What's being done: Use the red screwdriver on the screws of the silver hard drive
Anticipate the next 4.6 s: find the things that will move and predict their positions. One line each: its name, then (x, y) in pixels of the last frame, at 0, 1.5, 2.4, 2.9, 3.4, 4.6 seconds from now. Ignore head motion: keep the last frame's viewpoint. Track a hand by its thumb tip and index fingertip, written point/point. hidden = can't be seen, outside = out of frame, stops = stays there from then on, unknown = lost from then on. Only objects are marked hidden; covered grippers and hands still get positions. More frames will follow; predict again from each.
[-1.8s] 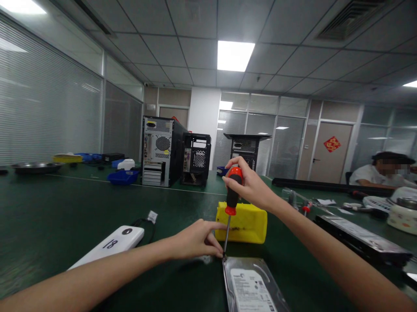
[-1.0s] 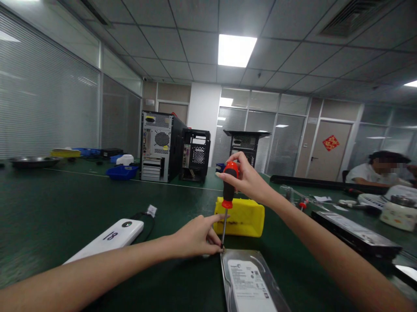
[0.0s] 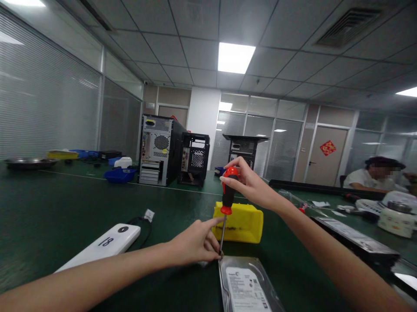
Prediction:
left hand: (220, 263)/(225, 219) (222, 261)/(228, 226) (222, 260)/(228, 228) (221, 262)/(229, 230) (213, 266)/(227, 230) (224, 261)/(227, 226)
right hand: (224, 180)/(226, 170) (216, 183)/(222, 175) (219, 182)/(224, 173) (223, 184)/(219, 174) (221, 185)/(220, 174) (220, 185)/(217, 171)

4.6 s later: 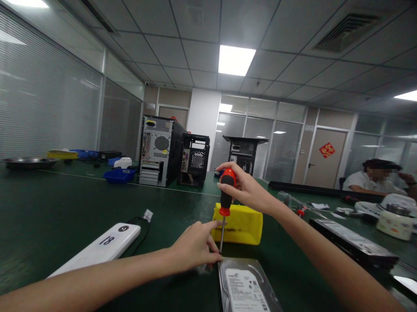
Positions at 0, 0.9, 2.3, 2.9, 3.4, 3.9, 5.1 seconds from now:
left hand: (223, 263)/(226, 228) (223, 264)/(224, 219) (220, 264)/(223, 216) (216, 261)/(227, 220) (228, 256)/(229, 252) (219, 262)/(225, 253) (218, 263)/(225, 254)

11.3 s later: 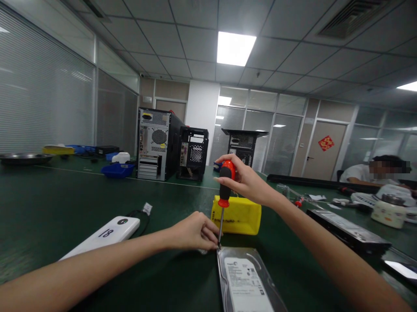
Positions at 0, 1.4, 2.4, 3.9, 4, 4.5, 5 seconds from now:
left hand: (217, 254)/(226, 243) (226, 243)/(224, 249) (224, 244)/(224, 250) (224, 250)/(227, 242) stops

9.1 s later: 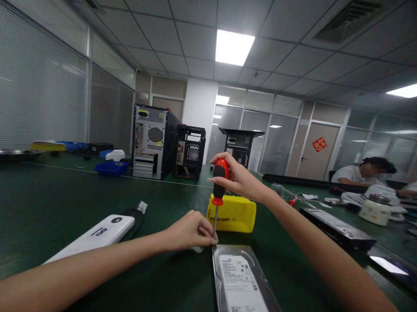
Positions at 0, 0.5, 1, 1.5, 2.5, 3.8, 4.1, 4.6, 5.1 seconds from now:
right hand: (212, 181)/(212, 165) (212, 182)/(211, 164) (211, 183)/(212, 165) (211, 182)/(212, 165) (210, 182)/(211, 165) (212, 184)/(214, 167) (212, 186)/(215, 168) (216, 186)/(217, 168) (221, 170)/(215, 168)

